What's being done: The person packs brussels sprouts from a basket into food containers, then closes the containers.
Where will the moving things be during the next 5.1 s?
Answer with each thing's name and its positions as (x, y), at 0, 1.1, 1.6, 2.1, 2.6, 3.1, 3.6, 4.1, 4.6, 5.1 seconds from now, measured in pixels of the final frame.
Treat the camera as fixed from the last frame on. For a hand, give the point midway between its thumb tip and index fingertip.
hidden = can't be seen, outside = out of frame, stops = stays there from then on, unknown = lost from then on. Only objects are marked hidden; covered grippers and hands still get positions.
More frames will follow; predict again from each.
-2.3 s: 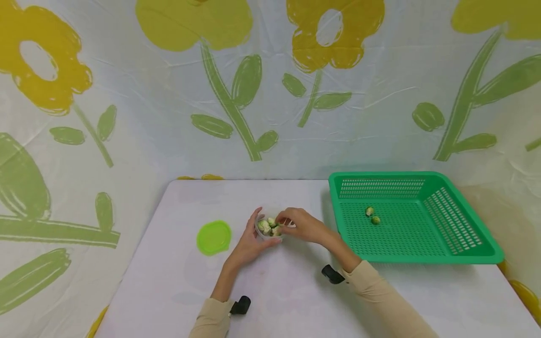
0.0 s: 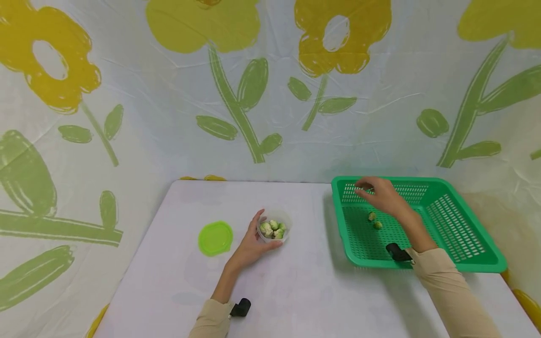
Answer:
brussels sprout: (372, 217) (372, 217) (370, 215) (371, 216) (371, 206) (370, 198) (364, 189) (350, 186) (332, 189) (313, 195)
right hand: (358, 190) (371, 210) (370, 217) (371, 217) (371, 208) (369, 200) (364, 192) (349, 188) (333, 191) (314, 197)

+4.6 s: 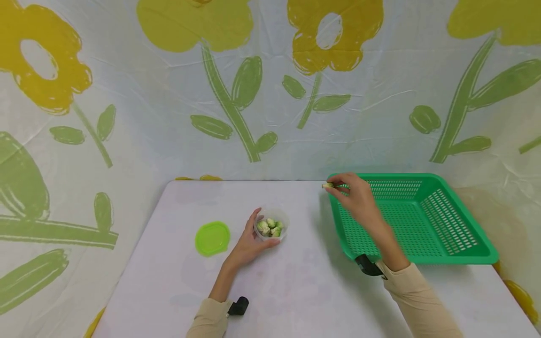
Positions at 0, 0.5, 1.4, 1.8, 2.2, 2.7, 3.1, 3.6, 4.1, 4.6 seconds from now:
brussels sprout: (327, 186) (309, 193) (286, 206) (281, 210) (277, 214) stops
right hand: (328, 188) (309, 195) (286, 207) (281, 212) (277, 215) (275, 218) (276, 219) (276, 218) (279, 219) (296, 209)

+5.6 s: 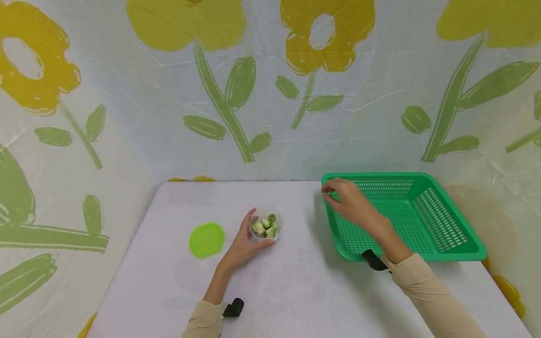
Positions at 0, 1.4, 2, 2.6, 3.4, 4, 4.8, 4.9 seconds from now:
brussels sprout: (366, 220) (366, 220) (366, 220) (366, 220) (363, 219) (360, 205) (358, 197) (357, 197)
right hand: (324, 196) (349, 202) (354, 213) (361, 223) (366, 223) (360, 209) (359, 202) (358, 202)

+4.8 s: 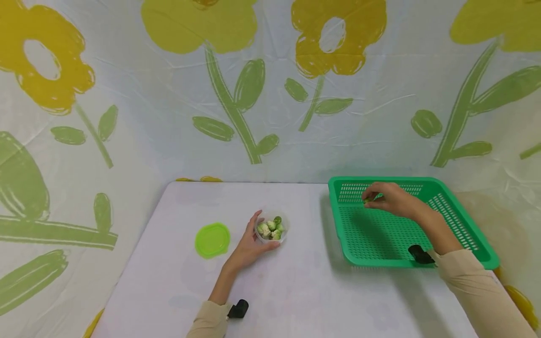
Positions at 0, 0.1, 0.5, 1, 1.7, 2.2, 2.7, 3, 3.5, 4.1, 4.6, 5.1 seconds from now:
brussels sprout: (366, 201) (365, 201) (361, 203) (353, 203) (333, 204) (315, 208) (302, 210) (294, 213) (284, 220) (282, 225) stops
right hand: (366, 206) (366, 206) (360, 209) (351, 209) (331, 209) (314, 212) (299, 214) (291, 216) (282, 222) (279, 227) stops

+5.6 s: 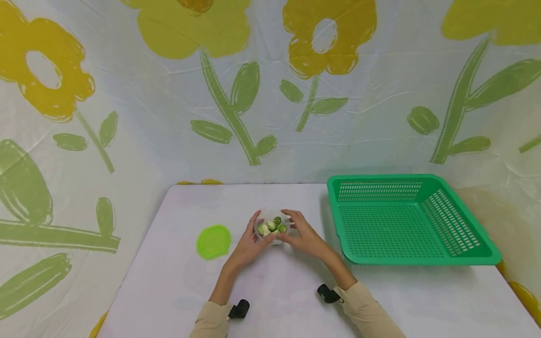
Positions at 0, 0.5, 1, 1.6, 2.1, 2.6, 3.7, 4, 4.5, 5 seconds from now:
left hand: (268, 223) (261, 217) (255, 220) (240, 224) (219, 230) (196, 237) (197, 248) stops

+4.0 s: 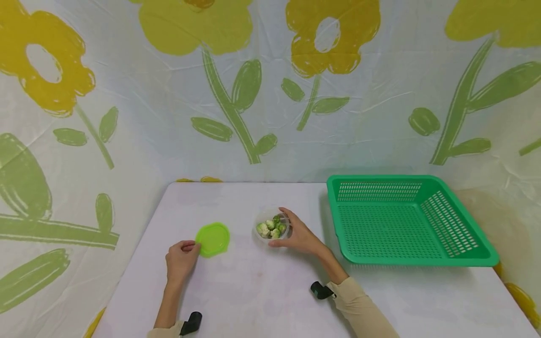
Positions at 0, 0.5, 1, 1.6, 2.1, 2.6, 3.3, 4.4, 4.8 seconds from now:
lime green plastic lid: (212, 239) (211, 239) (211, 236) (223, 231) (240, 224) (255, 220) (269, 221) stops
left hand: (196, 247) (194, 245) (195, 242) (209, 235) (225, 228) (239, 224) (253, 224) stops
right hand: (276, 226) (275, 225) (276, 224) (280, 216) (281, 211) (277, 211) (282, 212) (285, 216) (285, 218)

